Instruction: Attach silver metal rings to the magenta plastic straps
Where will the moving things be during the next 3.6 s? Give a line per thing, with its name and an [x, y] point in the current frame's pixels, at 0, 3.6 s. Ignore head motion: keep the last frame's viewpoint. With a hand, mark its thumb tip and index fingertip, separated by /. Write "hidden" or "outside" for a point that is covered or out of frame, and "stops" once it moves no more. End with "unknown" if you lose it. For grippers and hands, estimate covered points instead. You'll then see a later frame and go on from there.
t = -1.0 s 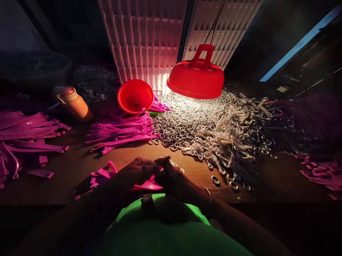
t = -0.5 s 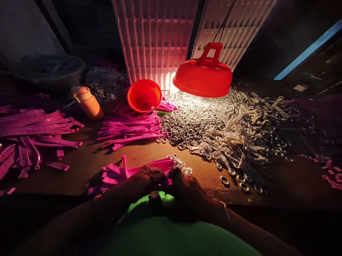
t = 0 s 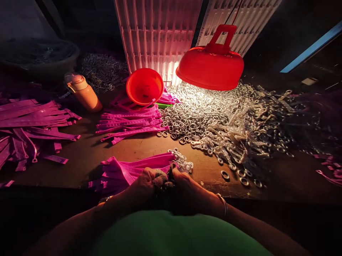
left hand: [171, 177]/[163, 189] [165, 139]/[164, 139]
right hand: [167, 187]/[168, 185] [195, 102]/[193, 102]

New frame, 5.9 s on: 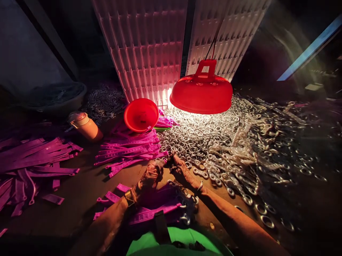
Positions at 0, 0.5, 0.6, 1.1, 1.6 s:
magenta plastic strap: [125, 189] [142, 193] [141, 195] [126, 207] [127, 206]
silver metal ring: [170, 159] [169, 162] [172, 166] [181, 211] [175, 208]
left hand: [168, 161]/[163, 167] [169, 168]/[167, 171] [169, 168]/[164, 173] [182, 214]/[175, 230] [183, 208]/[175, 222]
right hand: [170, 164]/[167, 161] [170, 164]/[170, 164] [171, 173]/[169, 168] [180, 232]/[178, 217] [175, 222]/[175, 220]

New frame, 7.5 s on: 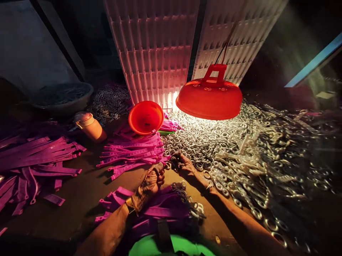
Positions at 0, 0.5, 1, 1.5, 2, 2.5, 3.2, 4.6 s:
magenta plastic strap: [126, 193] [133, 195] [142, 198] [128, 209] [129, 212] [140, 202] hidden hidden
silver metal ring: [174, 159] [171, 168] [170, 168] [183, 222] [178, 216] [186, 197] hidden hidden
right hand: [171, 160]/[173, 159] [173, 169]/[172, 170] [173, 175]/[169, 170] [184, 241]/[181, 223] [180, 244]/[182, 242] [210, 185]/[205, 179] [215, 181]/[209, 176] [190, 177]/[187, 173]

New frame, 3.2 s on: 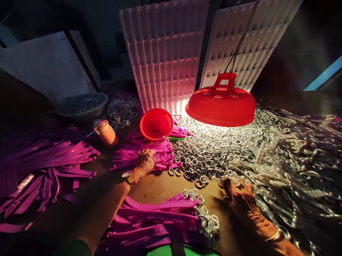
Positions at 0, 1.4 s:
left hand: [154, 157]/[155, 154] [157, 176]/[158, 168]
right hand: [231, 191]/[224, 186] [202, 185]/[198, 181]

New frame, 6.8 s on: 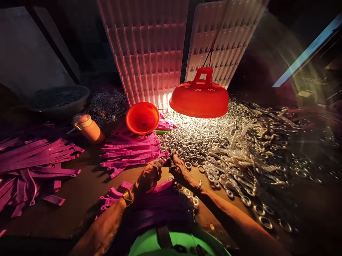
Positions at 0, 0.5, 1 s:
magenta plastic strap: [128, 186] [147, 189] [123, 191]
silver metal ring: [169, 160] [165, 158] [173, 199]
left hand: [166, 162]/[164, 165] [165, 163]/[164, 167] [174, 196]/[170, 208]
right hand: [170, 164]/[166, 162] [166, 155]/[167, 159] [173, 212]/[173, 205]

